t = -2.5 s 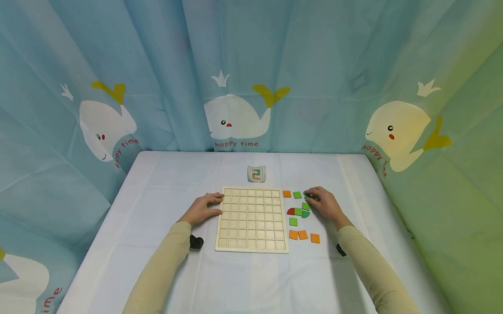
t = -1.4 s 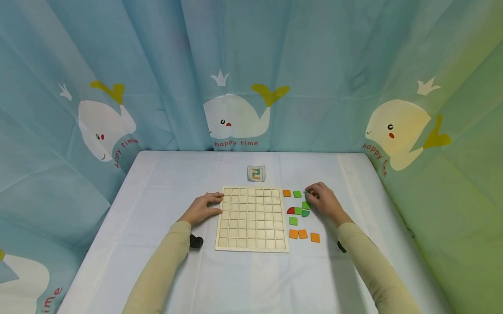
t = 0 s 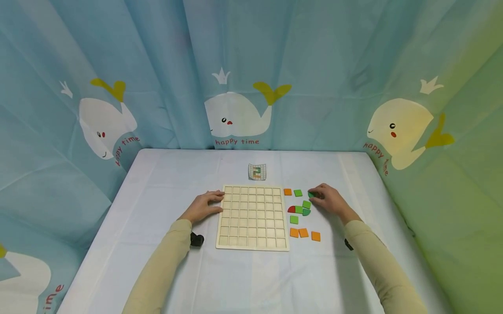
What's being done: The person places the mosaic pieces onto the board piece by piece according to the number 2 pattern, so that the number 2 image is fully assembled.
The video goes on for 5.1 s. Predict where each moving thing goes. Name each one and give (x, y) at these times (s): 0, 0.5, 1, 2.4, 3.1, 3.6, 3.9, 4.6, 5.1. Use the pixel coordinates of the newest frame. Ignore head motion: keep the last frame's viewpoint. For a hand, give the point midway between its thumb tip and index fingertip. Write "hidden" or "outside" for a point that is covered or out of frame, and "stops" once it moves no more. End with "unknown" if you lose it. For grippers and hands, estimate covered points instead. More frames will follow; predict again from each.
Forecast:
dark green quarter-circle mosaic tile: (312, 194) (315, 193) (317, 195) (266, 195) (260, 197) stops
right hand: (319, 196) (326, 191) (325, 196) (273, 195) (268, 198) stops

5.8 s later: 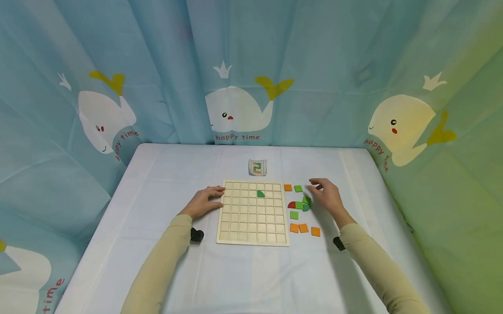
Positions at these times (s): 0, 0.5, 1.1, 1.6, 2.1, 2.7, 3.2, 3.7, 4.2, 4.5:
light green square mosaic tile: (298, 188) (298, 188) (298, 188) (299, 188) (282, 188) (255, 193) stops
right hand: (319, 184) (311, 189) (310, 189) (309, 189) (292, 188) (263, 194) (261, 194) (264, 189) (297, 180) (300, 186)

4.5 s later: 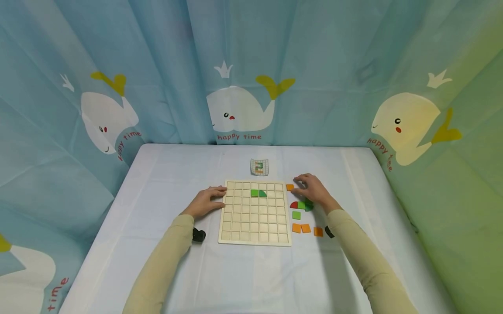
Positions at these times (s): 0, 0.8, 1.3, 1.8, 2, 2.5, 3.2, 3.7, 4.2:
orange square mosaic tile: (290, 188) (289, 185) (274, 184) (246, 196) (245, 196) (246, 193) stops
right hand: (303, 186) (299, 185) (283, 185) (256, 195) (255, 197) (255, 194) (256, 191) (299, 184) (323, 192)

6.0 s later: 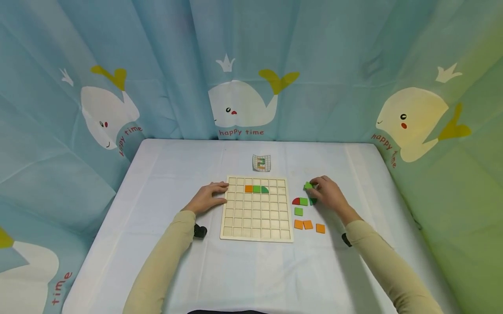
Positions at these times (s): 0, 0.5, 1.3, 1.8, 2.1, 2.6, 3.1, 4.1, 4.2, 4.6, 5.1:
light green square mosaic tile: (308, 186) (268, 196) stops
dark green quarter-circle mosaic tile: (313, 201) (313, 201) (313, 201) (313, 201) (313, 201) (312, 199) (310, 194) (265, 205) stops
right hand: (318, 188) (279, 198) (275, 197) (315, 190) (325, 197) (322, 199) (319, 196) (273, 207) stops

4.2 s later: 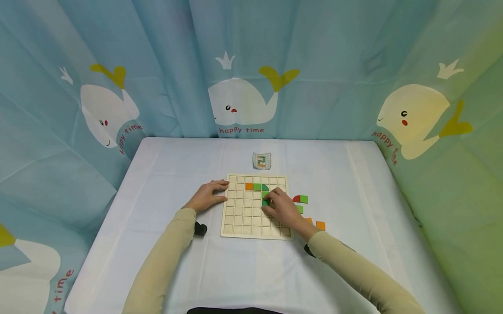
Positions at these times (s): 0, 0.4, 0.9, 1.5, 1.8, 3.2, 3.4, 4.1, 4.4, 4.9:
light green square mosaic tile: (304, 199) (304, 199) (304, 199) (304, 199) (304, 199) (303, 190) (296, 188) (260, 201) stops
right hand: (273, 205) (272, 205) (275, 202) (324, 188) (320, 196) (313, 192) (306, 189) (271, 202) (265, 206) (266, 204)

